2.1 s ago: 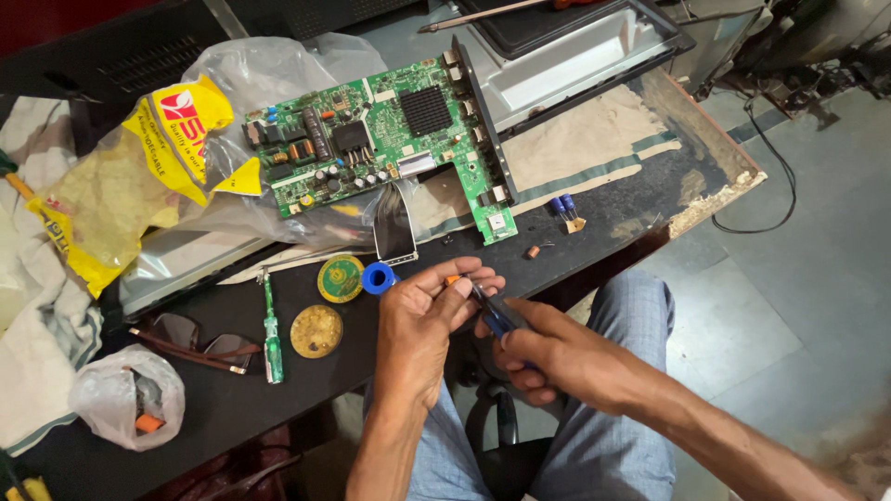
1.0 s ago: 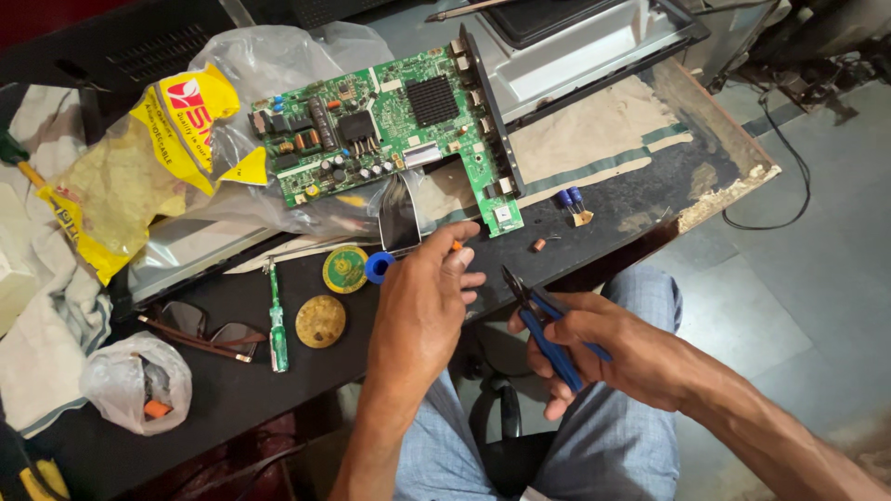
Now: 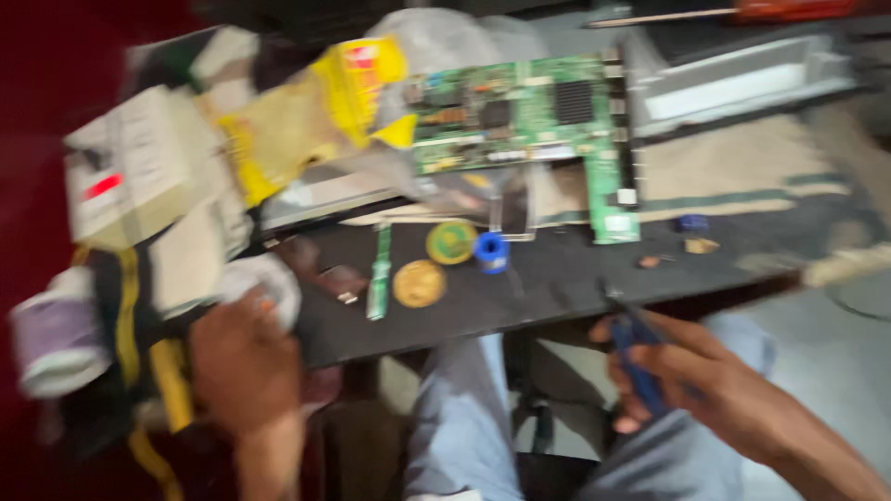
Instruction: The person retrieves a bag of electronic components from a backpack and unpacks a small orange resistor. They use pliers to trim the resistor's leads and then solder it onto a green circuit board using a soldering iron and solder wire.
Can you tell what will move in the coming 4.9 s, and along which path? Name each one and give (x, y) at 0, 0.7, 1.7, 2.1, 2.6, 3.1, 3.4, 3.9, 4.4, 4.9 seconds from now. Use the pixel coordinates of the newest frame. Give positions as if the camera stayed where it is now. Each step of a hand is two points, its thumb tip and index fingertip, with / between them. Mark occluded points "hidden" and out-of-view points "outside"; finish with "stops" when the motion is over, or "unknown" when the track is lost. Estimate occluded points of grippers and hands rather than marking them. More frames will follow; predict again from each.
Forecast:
blue-handled cutting pliers: (635, 348) (733, 339) (673, 334) (677, 333) (676, 333) (673, 335) stops
small orange component: (649, 262) hidden (634, 267) (637, 270) (636, 273) (627, 271) (628, 279) hidden hidden hidden
left hand: (268, 315)/(262, 296) (650, 280)/(660, 262) (627, 275)/(627, 258) (630, 280)/(633, 261) (625, 281)/(632, 264) (623, 281)/(629, 249) (618, 292)/(641, 263) (615, 285)/(635, 265) stops
right hand: (641, 348)/(609, 338) (736, 365)/(714, 348) (664, 357)/(664, 293) (667, 361)/(669, 296) (665, 361)/(670, 301) (668, 366)/(667, 304) (669, 368)/(665, 304) (670, 377)/(662, 325) (669, 374)/(646, 332) (671, 373)/(649, 332)

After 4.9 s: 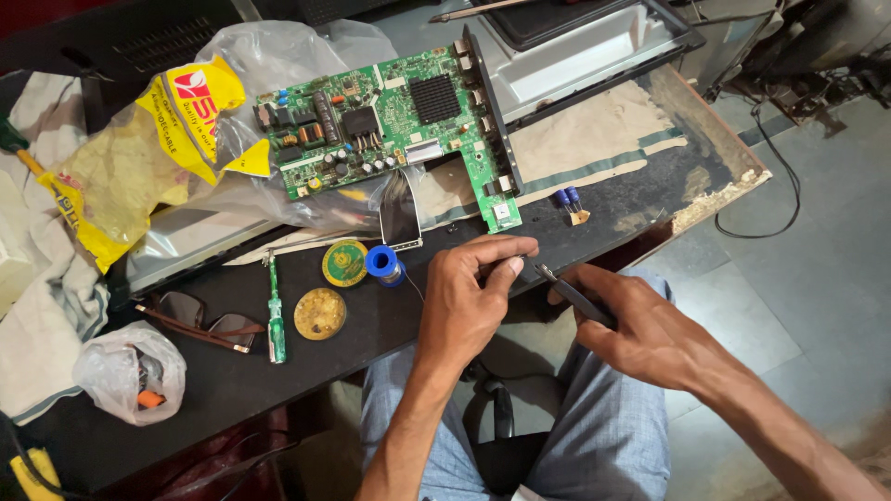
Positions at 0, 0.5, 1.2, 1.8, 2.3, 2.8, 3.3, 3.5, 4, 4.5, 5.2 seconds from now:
blue-handled cutting pliers: (576, 298) (603, 305) (514, 311) (208, 406) (174, 381) (190, 369) stops
thin wire lead: (535, 260) (553, 270) (455, 282) hidden hidden hidden hidden hidden hidden (469, 210) (480, 206)
small clear bag of components: (131, 374) (131, 374) (131, 374) (107, 350) stops
left hand: (518, 261)/(531, 242) (513, 259)/(525, 213) (301, 334)/(297, 314) (118, 387)/(122, 366) (108, 407)/(103, 369) (68, 433)/(61, 412) (447, 262)/(439, 224) (463, 256)/(454, 210) (454, 251)/(443, 205) (454, 225)/(456, 203) (469, 212)/(471, 195)
right hand: (582, 332)/(559, 297) (613, 347)/(602, 304) (504, 335)/(487, 267) (226, 445)/(188, 407) (174, 455)/(158, 388) (465, 296)/(459, 284) (577, 246)/(584, 236) (581, 249)/(584, 235) (542, 218)/(540, 204) (486, 212)/(489, 209) (491, 199)/(490, 204)

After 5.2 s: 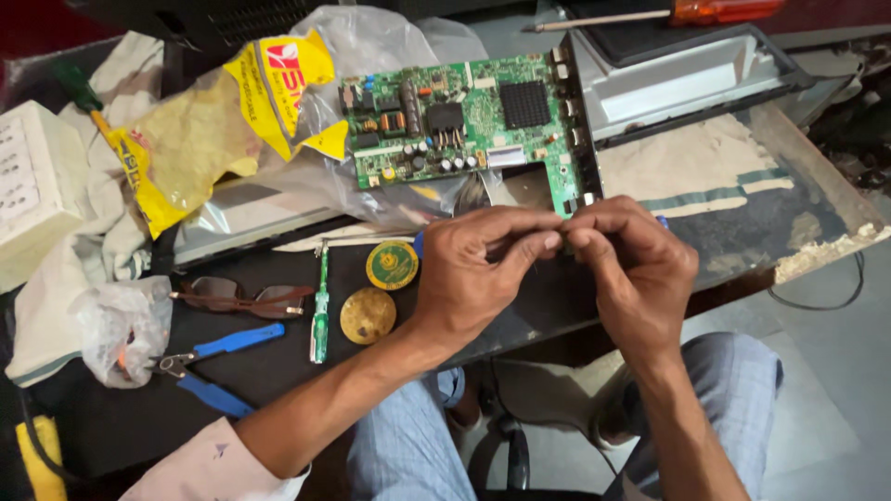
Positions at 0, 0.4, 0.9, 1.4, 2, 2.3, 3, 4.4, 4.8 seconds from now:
thin wire lead: (564, 231) (569, 242) (566, 240) (563, 238) (559, 233) (556, 247) hidden hidden hidden
left hand: (552, 235)/(556, 216) (561, 250)/(565, 230) (560, 249)/(562, 236) (558, 248)/(558, 233) (547, 244)/(554, 230) (546, 255)/(555, 250) (518, 301)/(514, 294) (499, 301)/(506, 284) (519, 306)/(524, 286)
right hand: (576, 225)/(573, 230) (570, 241)/(568, 238) (571, 244)/(568, 237) (568, 243)/(563, 236) (567, 239)/(567, 233) (566, 247)/(571, 239) (546, 325)/(538, 271) (562, 340)/(551, 285) (579, 343)/(553, 308)

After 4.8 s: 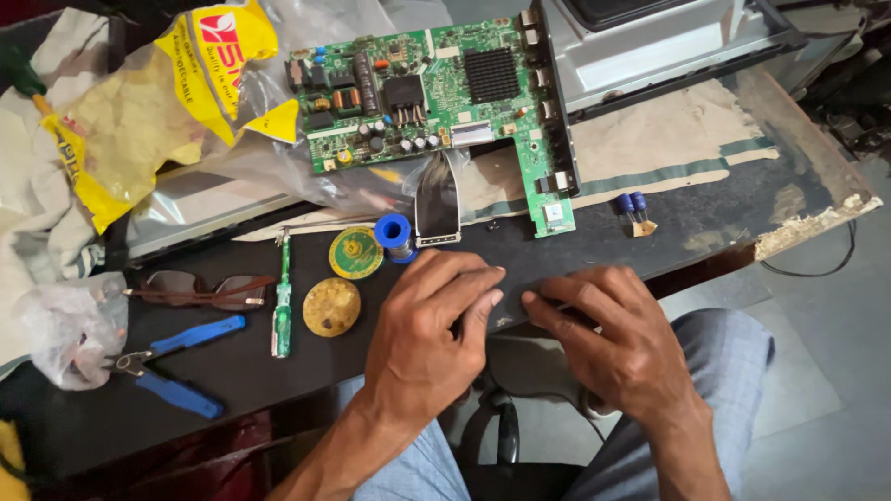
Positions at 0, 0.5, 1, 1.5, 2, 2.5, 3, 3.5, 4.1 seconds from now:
thin wire lead: hidden (548, 276) (579, 224) (558, 212) (580, 216) (572, 240) (568, 256) (574, 251) (568, 243)
left hand: (491, 295)/(495, 275) (524, 294)/(541, 272) (576, 233)/(597, 197) (542, 212)/(553, 204) (563, 221)/(584, 207) (560, 240)/(565, 232) (561, 258)/(562, 246) (563, 250)/(576, 236) (560, 242)/(559, 236)
right hand: (555, 328)/(526, 295) (556, 290)/(560, 281) (592, 228)/(590, 211) (607, 273)/(613, 262) (588, 280)/(596, 269) (577, 276)/(595, 265) (562, 273)/(577, 264) (570, 265)/(587, 261) (560, 253)/(577, 254)

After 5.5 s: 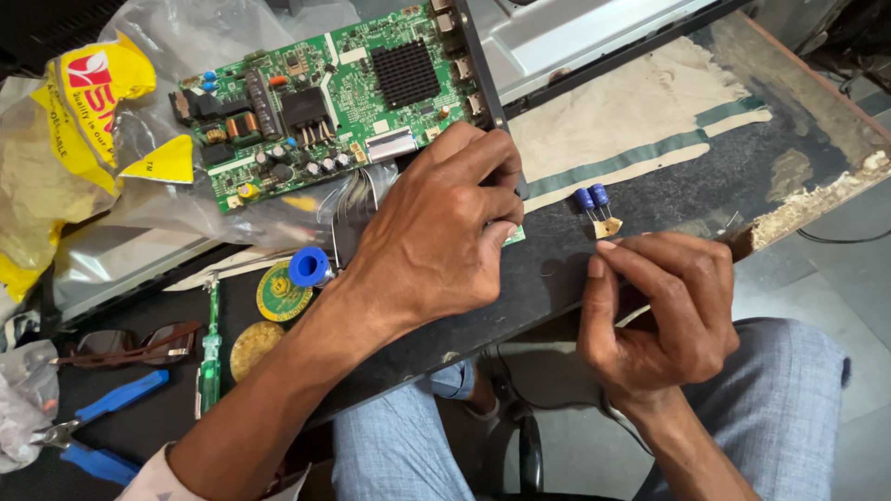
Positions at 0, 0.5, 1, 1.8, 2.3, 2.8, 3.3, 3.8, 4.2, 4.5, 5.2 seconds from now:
thin wire lead: (519, 227) (520, 225) (417, 265) (274, 320) (274, 319) (275, 322) (253, 329) outside outside outside outside
left hand: (499, 232)/(504, 228) (506, 233)/(508, 229) (317, 227)/(316, 220) (259, 329)/(251, 320) (259, 326)/(253, 313) (257, 327)/(252, 319) (233, 338)/(227, 330) outside outside outside outside
right hand: (603, 251)/(611, 248) (605, 251)/(612, 249) (618, 249)/(618, 245) (608, 253)/(610, 249) (610, 254)/(612, 251) (610, 255)/(612, 253) (600, 261)/(603, 257) (522, 313)/(514, 299) outside outside outside

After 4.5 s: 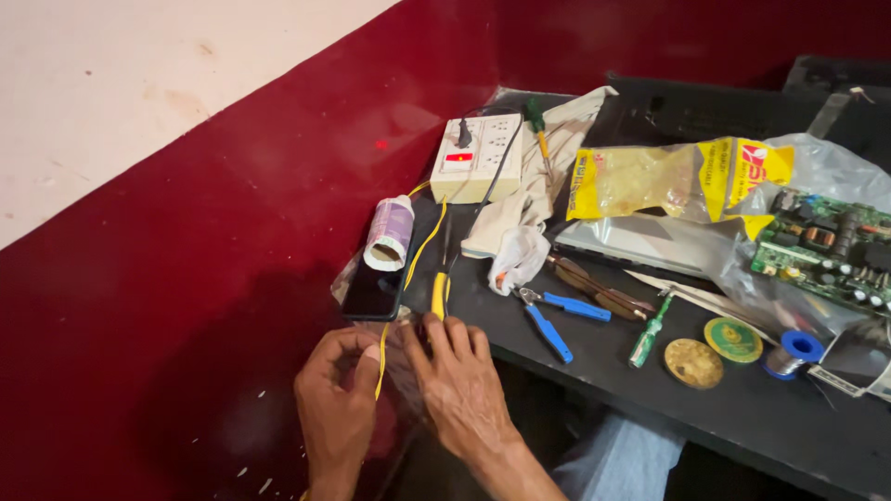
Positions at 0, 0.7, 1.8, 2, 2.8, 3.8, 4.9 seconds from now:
thin wire lead: (384, 347) (389, 361) hidden hidden hidden outside outside
yellow soldering iron: (440, 294) (444, 316) outside outside outside outside outside
left hand: (375, 347)/(379, 342) (379, 361)/(381, 356) outside outside outside outside outside
right hand: (435, 387)/(411, 320) (445, 371)/(447, 341) outside outside outside outside outside

